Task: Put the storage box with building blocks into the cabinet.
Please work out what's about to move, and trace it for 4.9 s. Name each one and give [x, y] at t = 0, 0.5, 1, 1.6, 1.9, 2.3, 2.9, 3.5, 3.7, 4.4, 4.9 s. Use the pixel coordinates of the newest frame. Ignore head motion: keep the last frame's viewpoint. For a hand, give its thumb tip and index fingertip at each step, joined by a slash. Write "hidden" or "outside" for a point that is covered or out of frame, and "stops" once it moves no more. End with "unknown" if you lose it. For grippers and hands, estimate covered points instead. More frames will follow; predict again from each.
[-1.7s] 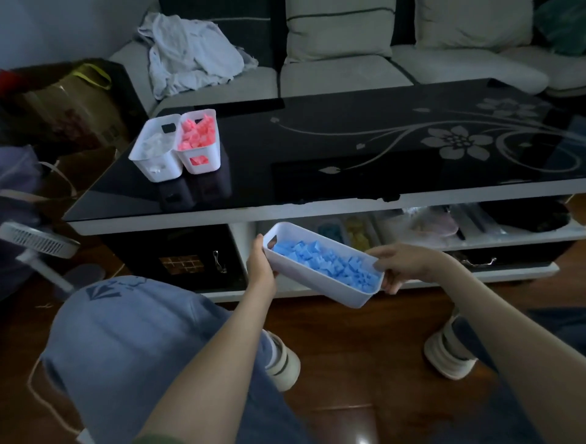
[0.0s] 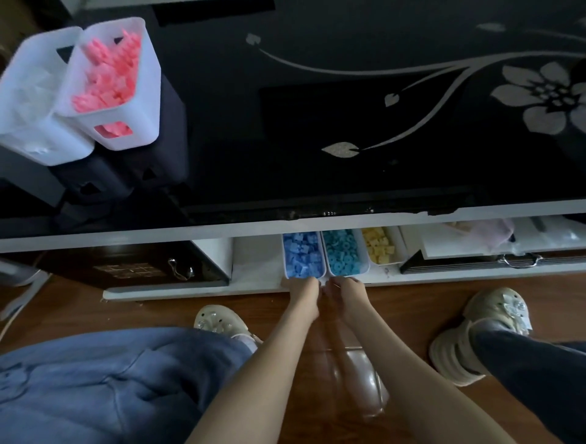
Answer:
white box of pink blocks: [110, 84] [110, 84] [110, 84] [110, 84] [110, 84] [110, 84] [115, 83] [209, 190] [216, 240] [285, 279] [268, 254]
right hand: [332, 284]/[331, 280] [330, 279]/[332, 270] [328, 267]/[319, 265] [281, 229]/[283, 231] [261, 218]/[254, 212] [188, 169]/[203, 188] [122, 93]/[174, 81] [290, 210]/[243, 202] [320, 258]/[269, 252] [347, 301]/[331, 310] [290, 285]/[287, 282]

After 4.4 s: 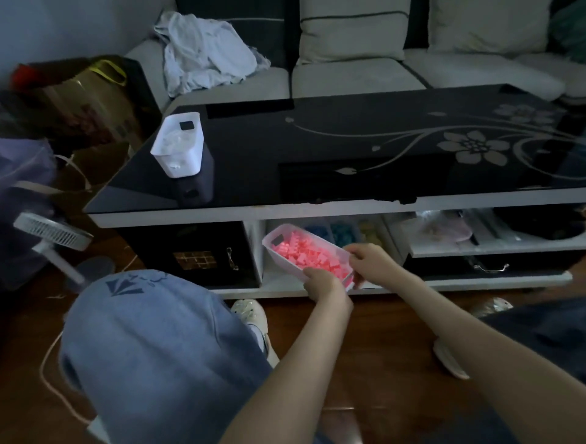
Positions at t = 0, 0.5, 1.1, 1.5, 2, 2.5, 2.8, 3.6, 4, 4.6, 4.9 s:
white box of pink blocks: [309, 257] [293, 250] [291, 249] [291, 228] stops
white box of white blocks: [179, 144] [179, 144] [179, 144] [179, 144] [179, 144] [183, 144] [223, 161] [313, 209] [322, 250] [323, 251] [328, 252]
left hand: [311, 265]/[317, 270] [297, 270]/[293, 277] [290, 269]/[289, 273] [305, 226]/[306, 226] [238, 164]/[239, 161] [191, 179]/[175, 154] [203, 179]/[195, 147] [317, 229]/[328, 230] [327, 265]/[339, 259] [312, 279]/[326, 262] [310, 279]/[322, 263]
right hand: [353, 258]/[343, 265] [311, 273]/[308, 274] [313, 277]/[307, 272] [309, 235]/[300, 225] [246, 169]/[242, 148] [194, 162]/[192, 155] [248, 160]/[254, 162] [347, 227]/[354, 193] [359, 266]/[347, 238] [368, 249]/[343, 236] [370, 258]/[345, 242]

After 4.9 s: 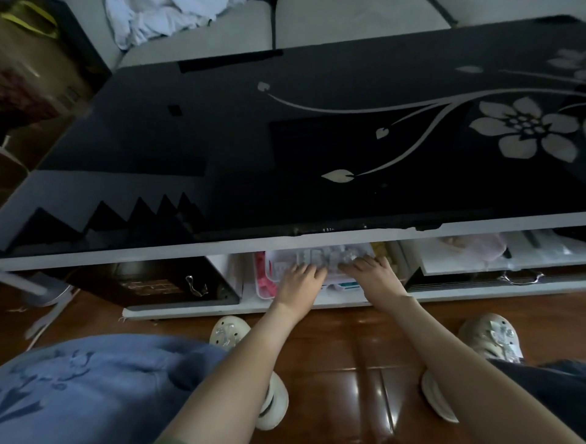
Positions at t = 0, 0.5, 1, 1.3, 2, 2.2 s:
left hand: [296, 304]/[311, 283] [322, 283]/[331, 261] [308, 278]/[296, 265] [319, 282]/[313, 253] [301, 285]/[297, 262] [301, 277]/[302, 262]
right hand: [371, 278]/[339, 255] [355, 283]/[333, 258] [358, 283]/[339, 255] [344, 283]/[329, 256] [323, 282]/[314, 255] [329, 281]/[324, 251]

